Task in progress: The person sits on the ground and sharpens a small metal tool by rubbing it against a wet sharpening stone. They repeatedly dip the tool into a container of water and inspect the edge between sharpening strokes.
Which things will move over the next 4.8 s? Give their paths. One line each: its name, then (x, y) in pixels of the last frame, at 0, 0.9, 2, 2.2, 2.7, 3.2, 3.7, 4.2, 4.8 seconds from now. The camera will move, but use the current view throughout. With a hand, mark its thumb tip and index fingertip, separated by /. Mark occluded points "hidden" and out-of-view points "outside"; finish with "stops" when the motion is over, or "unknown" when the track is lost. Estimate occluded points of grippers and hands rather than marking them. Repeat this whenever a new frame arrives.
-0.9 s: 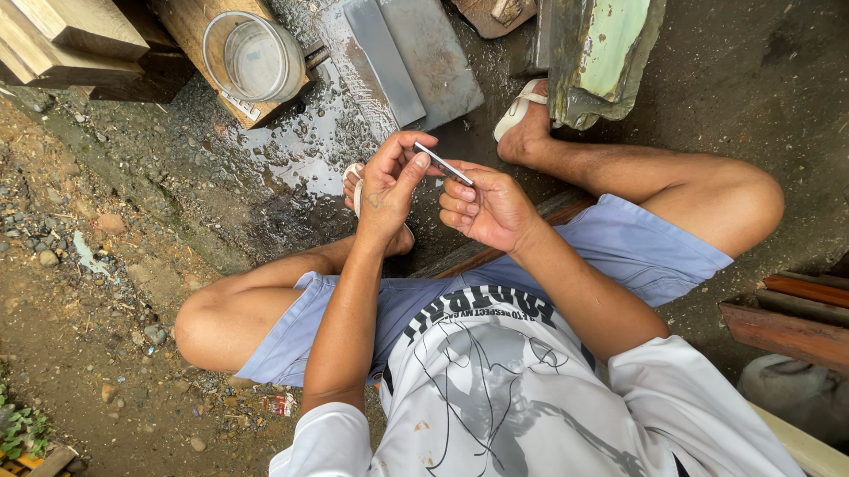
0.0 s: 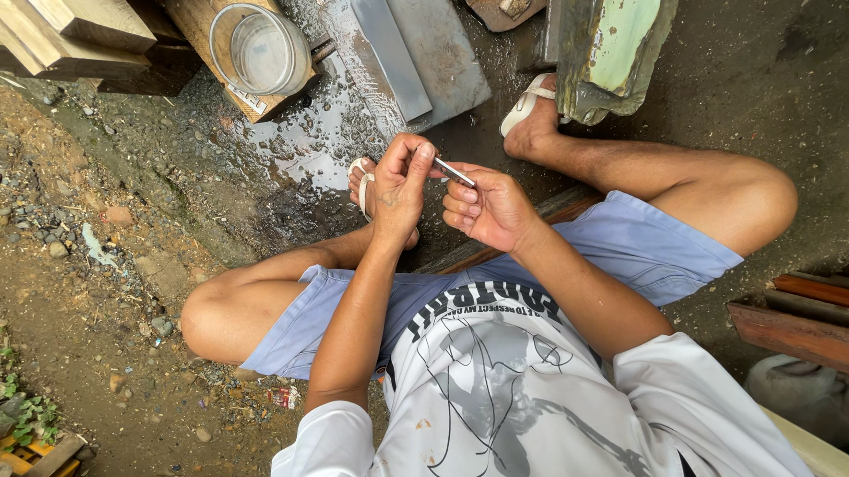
small flat metal blade: (450, 170) (447, 172) (445, 181) (443, 178) (441, 179) (440, 183) (436, 190) (451, 193) (447, 192)
left hand: (429, 146)/(434, 153) (417, 144)/(430, 161) (415, 159)/(429, 166) (438, 168)/(430, 166) (445, 170)/(433, 167) (441, 173)/(436, 171) (408, 187)/(433, 175) (422, 174)/(443, 177) (417, 170)/(441, 177)
right hand: (462, 176)/(435, 172) (459, 179)/(431, 176) (458, 178)/(435, 180) (457, 177)/(441, 178) (459, 178)/(448, 181) (454, 182)/(446, 182) (456, 183)/(450, 186) (458, 187)/(460, 189) (461, 192)/(435, 198)

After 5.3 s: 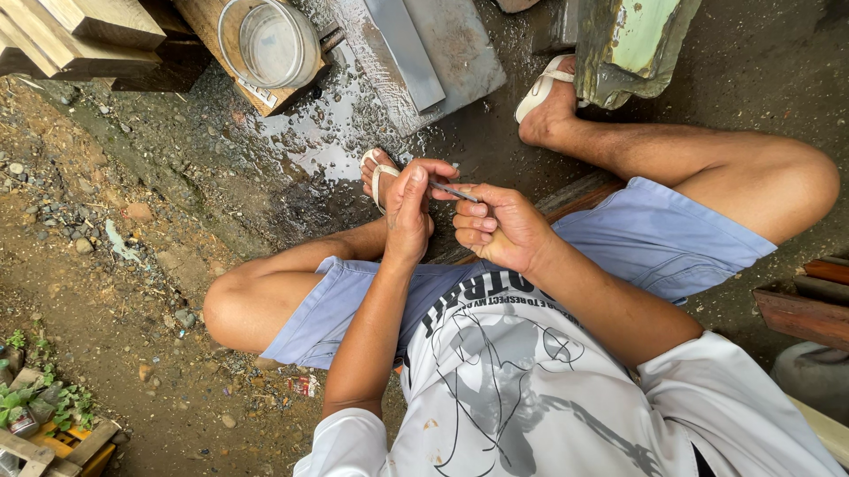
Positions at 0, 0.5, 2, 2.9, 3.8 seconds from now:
left hand: (419, 169)/(448, 171) (458, 183)/(455, 175) (453, 201)/(452, 190) (457, 202)/(456, 197) (451, 198)/(450, 195)
right hand: (467, 188)/(445, 196) (470, 187)/(478, 199) (469, 189)/(464, 193) (477, 187)/(468, 194) (467, 187)/(453, 191)

